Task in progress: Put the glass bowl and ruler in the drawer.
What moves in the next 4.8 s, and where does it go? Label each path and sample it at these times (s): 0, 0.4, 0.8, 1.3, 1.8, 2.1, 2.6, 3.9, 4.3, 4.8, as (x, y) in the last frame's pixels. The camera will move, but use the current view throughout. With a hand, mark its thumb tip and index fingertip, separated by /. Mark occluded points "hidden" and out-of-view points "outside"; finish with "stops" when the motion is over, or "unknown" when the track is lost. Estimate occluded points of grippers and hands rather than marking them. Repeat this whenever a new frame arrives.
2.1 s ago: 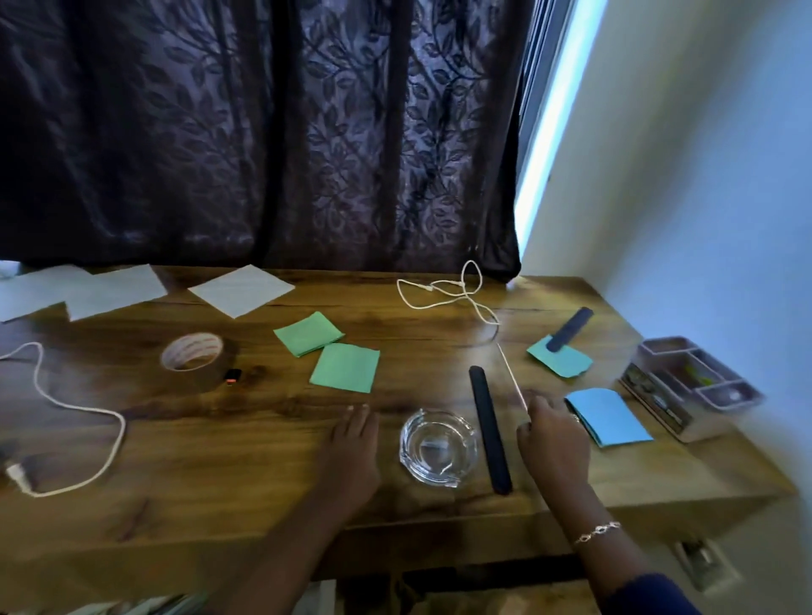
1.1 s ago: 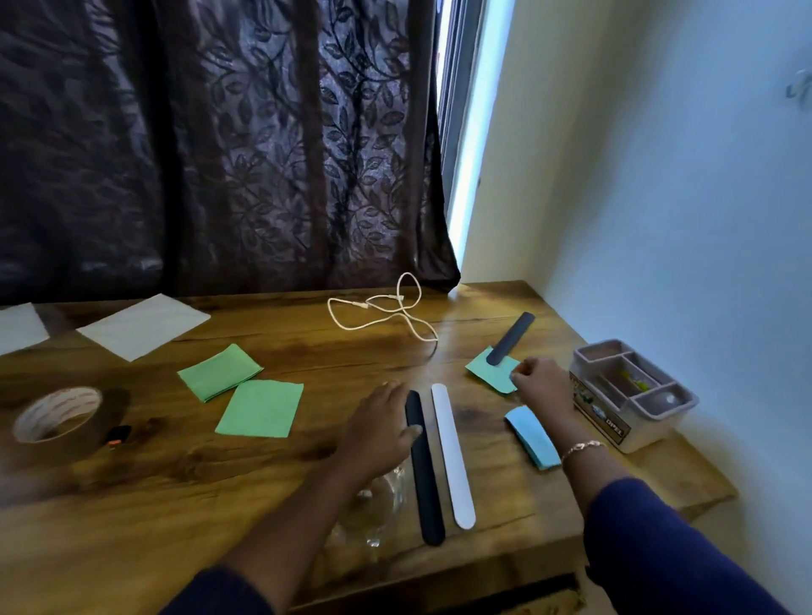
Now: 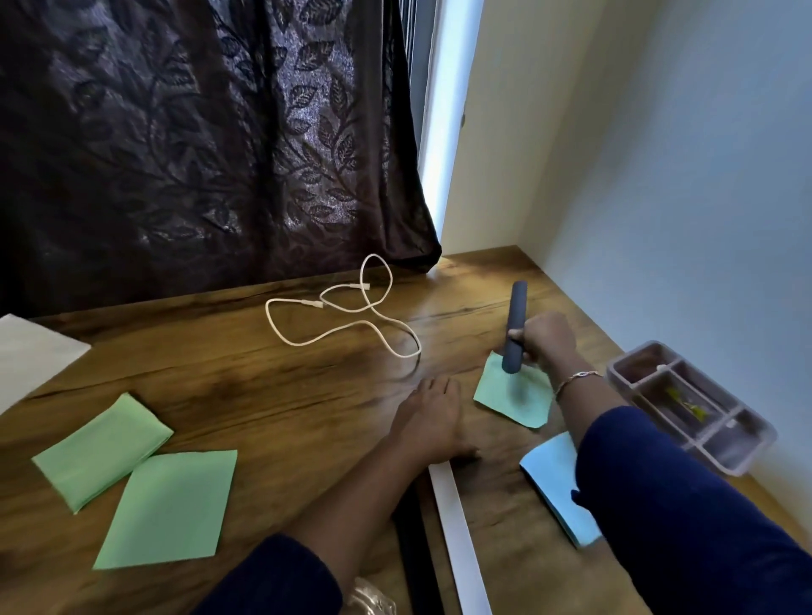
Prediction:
dark grey flat ruler: (515, 327) (498, 461) (489, 524) stops
left hand: (482, 444)/(460, 384) (445, 419)/(431, 384) (427, 462)/(407, 421) outside outside outside outside outside outside outside
right hand: (507, 335)/(521, 338) (493, 473)/(503, 459) (487, 536)/(490, 498) outside outside outside outside outside outside outside

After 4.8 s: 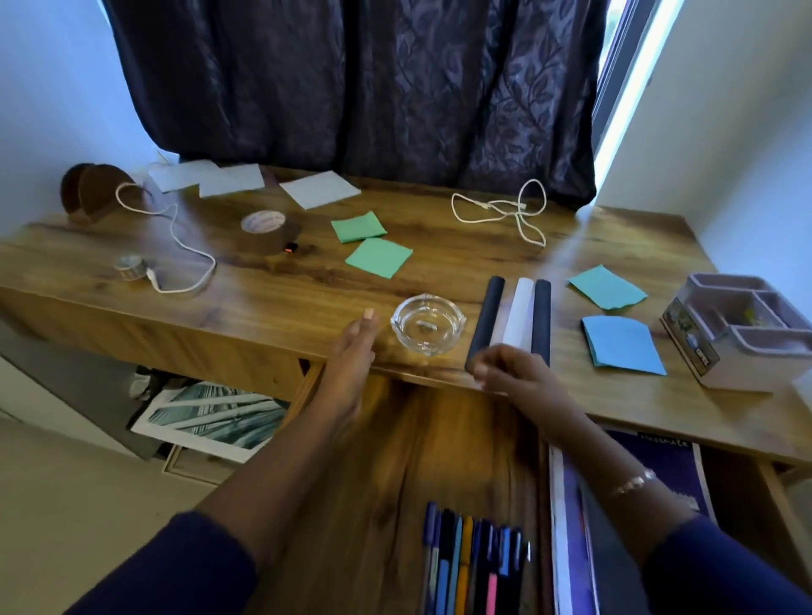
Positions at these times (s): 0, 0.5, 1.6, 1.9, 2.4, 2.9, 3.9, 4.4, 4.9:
dark grey flat ruler: (542, 325) (542, 325) (542, 325) (542, 325) (542, 325) (542, 325) (546, 328) (409, 487) (381, 464)
clear glass bowl: (428, 323) (425, 325) (321, 559) (314, 564) stops
left hand: (372, 314)/(378, 314) (379, 278)/(399, 303) (306, 476)/(330, 511) (308, 473)/(328, 509) (325, 497)/(337, 515) (405, 460)/(397, 416) (506, 387)/(504, 338) (378, 383)/(385, 382) (352, 479)/(363, 449)
right hand: (470, 369)/(465, 367) (460, 284)/(434, 306) (329, 521)/(333, 527) (331, 520)/(327, 539) (325, 532)/(316, 554) (417, 491)/(406, 499) (531, 347)/(542, 353) (424, 533)/(423, 520) (414, 460)/(407, 458)

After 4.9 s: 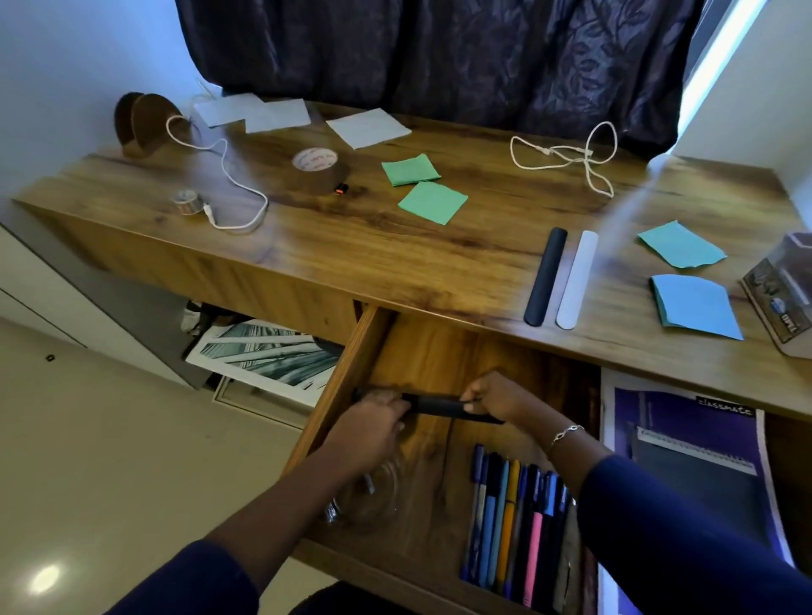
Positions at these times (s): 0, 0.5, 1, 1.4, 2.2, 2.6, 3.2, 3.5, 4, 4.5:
white flat ruler: (577, 279) (577, 279) (577, 279) (577, 279) (577, 279) (577, 279) (577, 279) (578, 272) (567, 304) (455, 456)
dark grey flat ruler: (434, 406) (427, 416) (436, 424) (415, 468) stops
left hand: (406, 417)/(415, 391) (413, 433)/(414, 397) (411, 393)/(403, 366) (417, 436)/(422, 374) (420, 434)/(439, 373) (422, 433)/(442, 372) (543, 359)/(550, 305) (542, 364)/(561, 309) (504, 287)/(506, 276) (460, 399)/(450, 355)
right hand: (464, 406)/(456, 403) (460, 421)/(457, 415) (446, 464)/(452, 449) (423, 508)/(426, 501) (414, 508)/(422, 516) (412, 507)/(422, 507) (569, 302)/(574, 311) (569, 284)/(588, 284) (553, 333)/(564, 331) (452, 485)/(457, 473)

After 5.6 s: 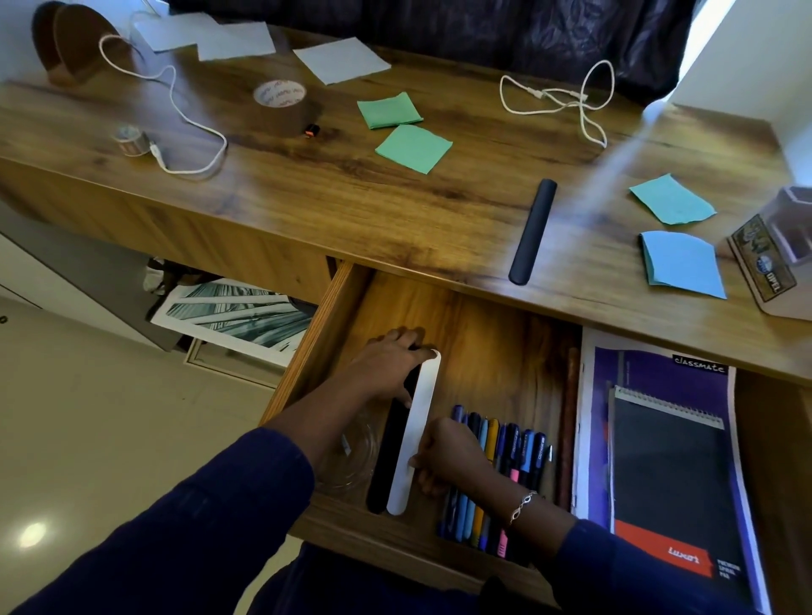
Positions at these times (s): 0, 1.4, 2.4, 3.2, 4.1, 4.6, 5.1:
black flat ruler: (533, 231) (534, 224) (441, 432) (437, 439) (443, 488) stops
wooden desk drawer: (527, 431) (527, 431) (527, 431) (527, 431) (527, 431) (533, 454) (544, 427)
left hand: (410, 398)/(437, 343) (511, 334)/(523, 268) (432, 374)/(437, 339) (438, 402)/(450, 341) (471, 446)/(454, 375) (483, 613)/(479, 495) (492, 499)/(494, 407)
right hand: (408, 456)/(419, 465) (536, 241)/(538, 246) (449, 442)/(448, 451) (445, 448)/(444, 454) (502, 497)/(505, 488) (483, 555)/(493, 508) (472, 505)/(495, 413)

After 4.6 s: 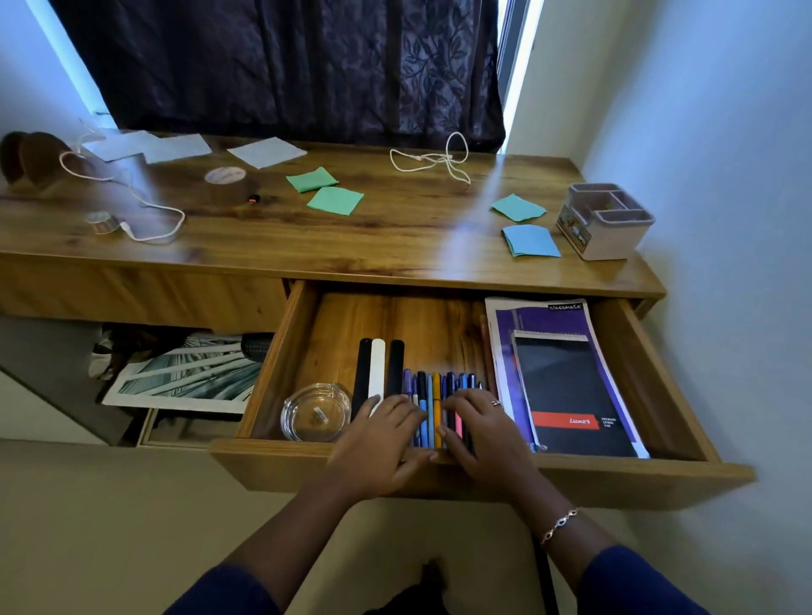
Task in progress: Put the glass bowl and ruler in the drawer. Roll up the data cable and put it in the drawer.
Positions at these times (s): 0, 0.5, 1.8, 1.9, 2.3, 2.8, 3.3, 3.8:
wooden desk drawer: (467, 387) (469, 364) (464, 302) (463, 300) (453, 291) (453, 291) hidden hidden
left hand: (439, 448)/(429, 405) (437, 400)/(426, 344) (406, 303)/(410, 264) (405, 283)/(412, 251) (401, 273)/(393, 245) (310, 237)/(303, 213) (334, 219)/(331, 197) (385, 184)/(382, 166)
right hand: (436, 428)/(440, 408) (424, 409)/(427, 347) (415, 290)/(422, 280) (419, 309)/(419, 278) (393, 260)/(399, 254) (317, 219)/(334, 216) (353, 214)/(361, 205) (436, 171)/(448, 156)

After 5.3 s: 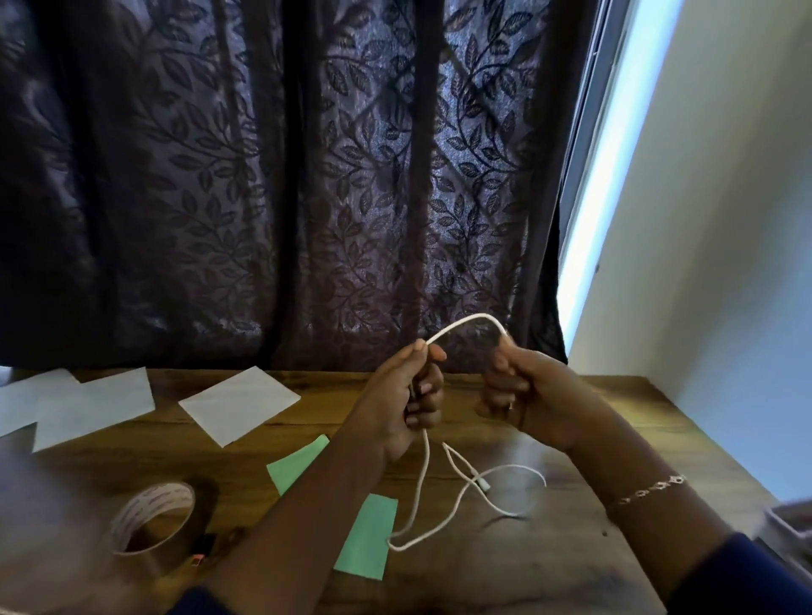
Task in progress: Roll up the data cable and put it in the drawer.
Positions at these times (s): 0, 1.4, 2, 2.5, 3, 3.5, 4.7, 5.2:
white data cable: (438, 437) (581, 491) (462, 556) (426, 543) (471, 456) (312, 541) (218, 536) (224, 534)
left hand: (424, 342)/(442, 358) outside outside outside outside (191, 522)/(226, 525) (105, 504)/(164, 503) (102, 513)/(141, 523)

